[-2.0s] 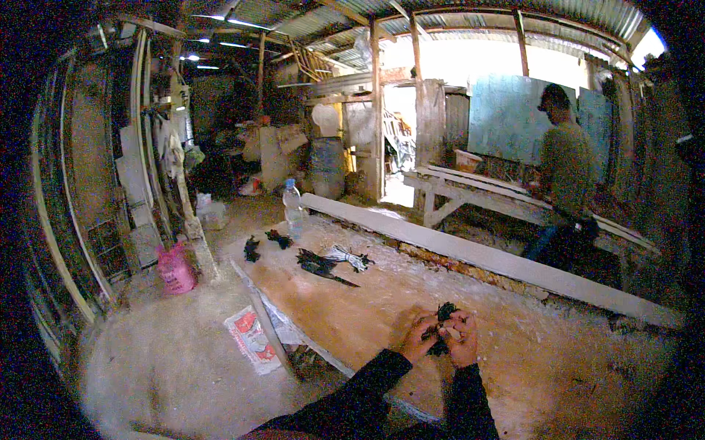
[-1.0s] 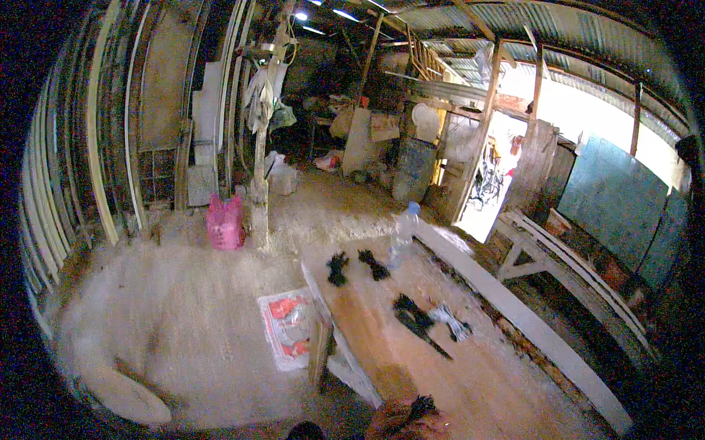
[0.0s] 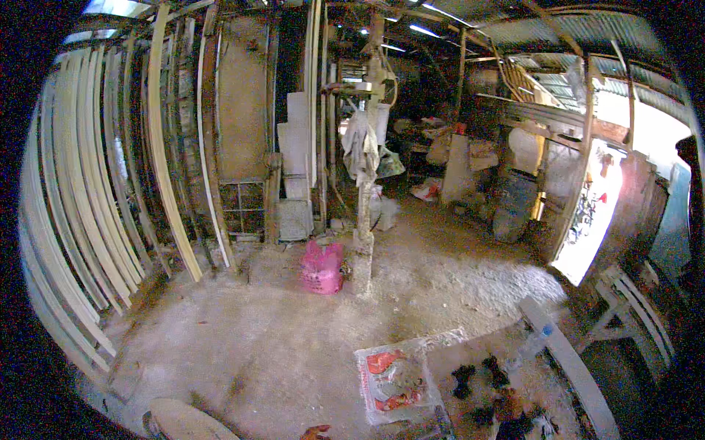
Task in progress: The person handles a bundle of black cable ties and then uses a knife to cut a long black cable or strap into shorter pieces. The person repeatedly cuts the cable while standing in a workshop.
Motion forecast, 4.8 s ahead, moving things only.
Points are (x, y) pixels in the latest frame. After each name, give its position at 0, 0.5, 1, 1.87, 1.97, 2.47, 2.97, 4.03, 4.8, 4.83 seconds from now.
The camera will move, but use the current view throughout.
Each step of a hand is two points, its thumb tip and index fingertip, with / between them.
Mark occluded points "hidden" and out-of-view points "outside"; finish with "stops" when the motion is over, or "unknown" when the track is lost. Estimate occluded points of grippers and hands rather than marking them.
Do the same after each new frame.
long black plastic strap: hidden (377, 222) (377, 222) (377, 222) (377, 222) (377, 222) (373, 211) (428, 242) (404, 218) (404, 218)
left hand: (331, 438)/(328, 425) (347, 360)/(347, 353) (354, 297)/(355, 293) (360, 241)/(360, 240) (371, 236)/(371, 236) (377, 198)/(373, 197) (385, 177)/(383, 173) (417, 184)/(420, 183) (420, 174)/(425, 174) (420, 174)/(425, 174)
right hand: (493, 403)/(496, 398) (403, 349)/(400, 348) (376, 337)/(377, 339) (377, 224)/(378, 219) (376, 206)/(378, 200) (372, 192)/(373, 186) (382, 198)/(380, 198) (468, 265)/(470, 265) (421, 200)/(419, 202) (425, 202)/(422, 203)

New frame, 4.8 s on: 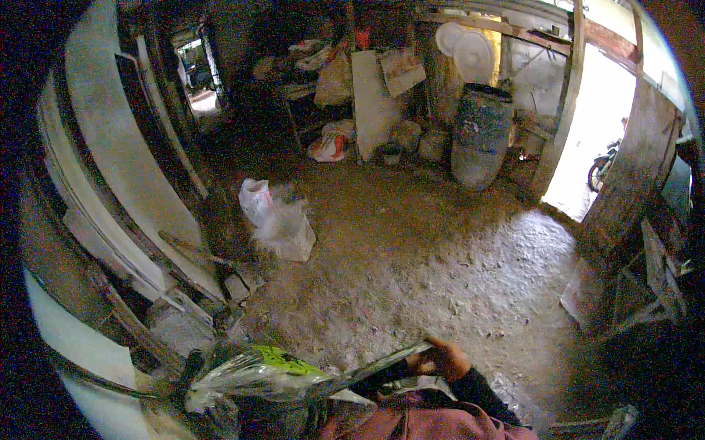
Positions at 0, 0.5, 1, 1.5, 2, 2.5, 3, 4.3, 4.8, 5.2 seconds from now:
long black plastic strap: (380, 364) (445, 323) (436, 325) (429, 329) (422, 348) (411, 370) (439, 348) (418, 347) (436, 357) (422, 347)
left hand: (436, 359)/(447, 338) (417, 339)/(411, 306) (407, 321)/(400, 322) (396, 324)/(389, 326) (395, 349)/(391, 347) (370, 390)/(365, 385) (434, 350)/(434, 326) (405, 338)/(400, 331) (429, 371)/(434, 343) (412, 350)/(411, 334)
right hand: (434, 342)/(426, 343) (492, 335)/(487, 339) (506, 336)/(499, 343) (460, 357)/(468, 350) (445, 361)/(451, 358) (452, 368)/(454, 367) (452, 358)/(453, 355) (453, 358)/(456, 361) (460, 363)/(460, 365) (447, 367)/(455, 364)

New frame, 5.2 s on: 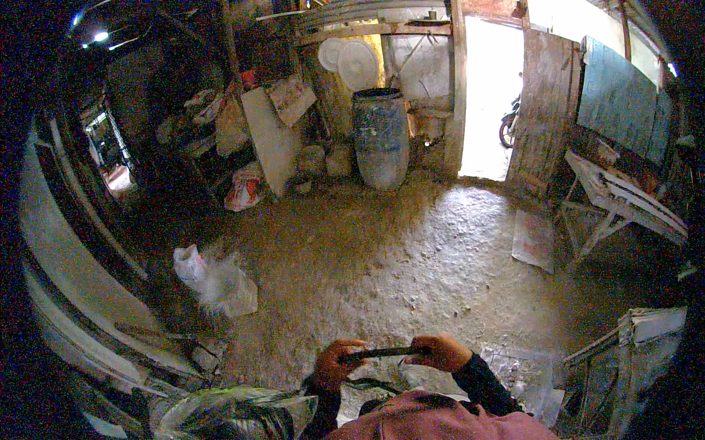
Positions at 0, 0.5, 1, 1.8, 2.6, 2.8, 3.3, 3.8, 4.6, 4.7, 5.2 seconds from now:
long black plastic strap: (386, 352) (401, 364) (379, 342) (389, 368) (370, 351) (381, 352) (386, 353) (398, 352) (385, 351) (389, 354) (400, 350)
left hand: (366, 358)/(359, 343) (396, 374)/(388, 342) (325, 339)/(329, 333) (397, 375)/(394, 345) (339, 356)/(332, 341) (362, 363)/(355, 338) (360, 354)/(353, 334) (377, 366)/(366, 336) (381, 361)/(380, 348) (385, 363)/(387, 350) (380, 358)/(385, 346)
right hand: (407, 361)/(415, 355) (413, 365)/(424, 362) (427, 350)/(437, 351) (404, 368)/(412, 366) (418, 355)/(425, 353) (418, 355)/(426, 354) (412, 359)/(418, 358) (419, 355)/(424, 356) (416, 351)/(406, 344) (416, 355)/(403, 348) (427, 355)/(416, 349)

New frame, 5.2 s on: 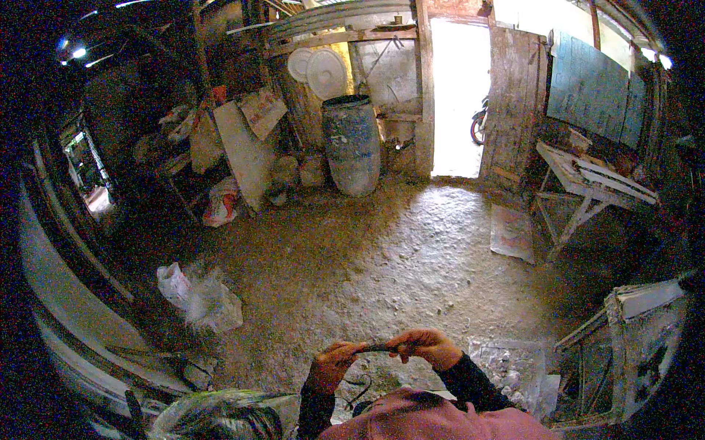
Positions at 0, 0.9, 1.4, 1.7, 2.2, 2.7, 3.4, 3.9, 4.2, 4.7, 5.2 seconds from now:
long black plastic strap: (377, 348) (379, 309) (364, 317) (366, 326) (376, 327) (389, 322) (392, 324) (400, 336) (402, 336) (404, 336) (370, 333)
small knife: hidden hidden (344, 358) (350, 360) (356, 360) (364, 362) hidden hidden hidden hidden (326, 353)
left hand: (359, 357)/(362, 344) (358, 348)/(361, 340) (363, 350)/(360, 343) (368, 352)/(365, 346) (373, 358)/(372, 347) (387, 362)/(384, 356) (385, 358)/(381, 356) (387, 363)/(386, 361) (386, 364)/(386, 364) (384, 364)/(385, 362) (342, 341)/(339, 337)
right hand: (402, 350)/(392, 345) (408, 340)/(401, 331) (384, 354)/(382, 352) (381, 357)/(377, 353) (385, 353)/(383, 353) (391, 345)/(392, 347) (389, 338)/(397, 321) (414, 296)/(401, 300) (422, 290)/(405, 297) (427, 291)/(411, 296) (414, 342)/(405, 346)

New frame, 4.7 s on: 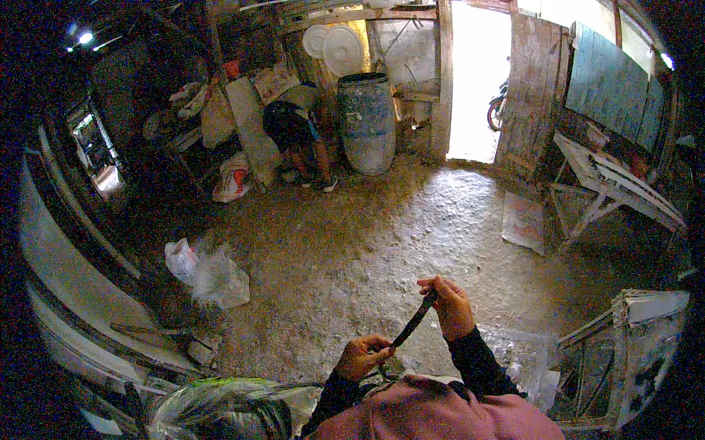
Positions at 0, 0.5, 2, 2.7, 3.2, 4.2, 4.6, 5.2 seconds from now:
long black plastic strap: (413, 322) (379, 318) (385, 344) (338, 334) (337, 333) stops
small knife: hidden (332, 337) (367, 337) hidden hidden hidden hidden hidden
left hand: (390, 350)/(391, 348) (348, 325)/(346, 321) (381, 335)/(377, 329) (295, 320)/(298, 321) (278, 321)/(285, 321) (262, 325)/(264, 324) (260, 324)/(259, 322) (253, 323)/(251, 323)
right hand: (440, 278)/(422, 282) (424, 331)/(414, 334) (385, 333)/(385, 328) (370, 352)/(365, 353) (382, 336)/(377, 347) (392, 343)/(397, 351) (394, 342)/(396, 350) (400, 339)/(406, 347)

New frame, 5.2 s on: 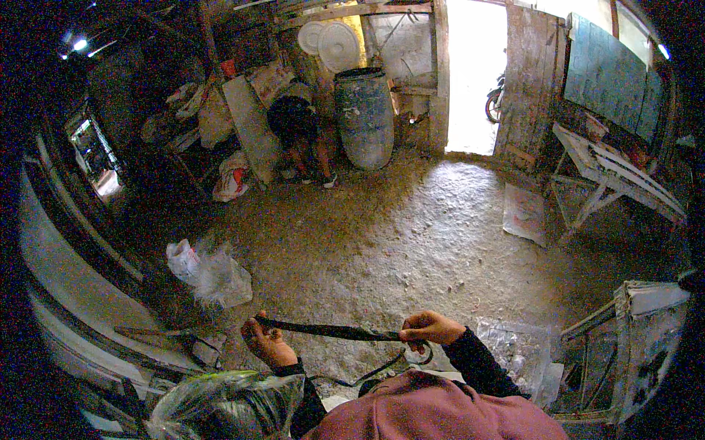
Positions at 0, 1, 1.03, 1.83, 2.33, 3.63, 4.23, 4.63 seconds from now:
long black plastic strap: (333, 331) (347, 329) (352, 330) (356, 330) (342, 331) (327, 344) (331, 344) (325, 347)
left hand: (253, 320)/(251, 320) (321, 318)/(321, 318) (334, 319)/(333, 319) (343, 317)/(344, 319) (307, 313)/(308, 315) (265, 323)/(265, 318) (254, 331)/(251, 325) (258, 328)/(257, 325)
right hand: (401, 333)/(407, 341) (371, 347)/(364, 322) (365, 350)/(357, 325) (365, 338)/(357, 340) (368, 345)/(363, 350) (379, 364)/(375, 363) (389, 350)/(384, 348) (388, 343)/(379, 334)

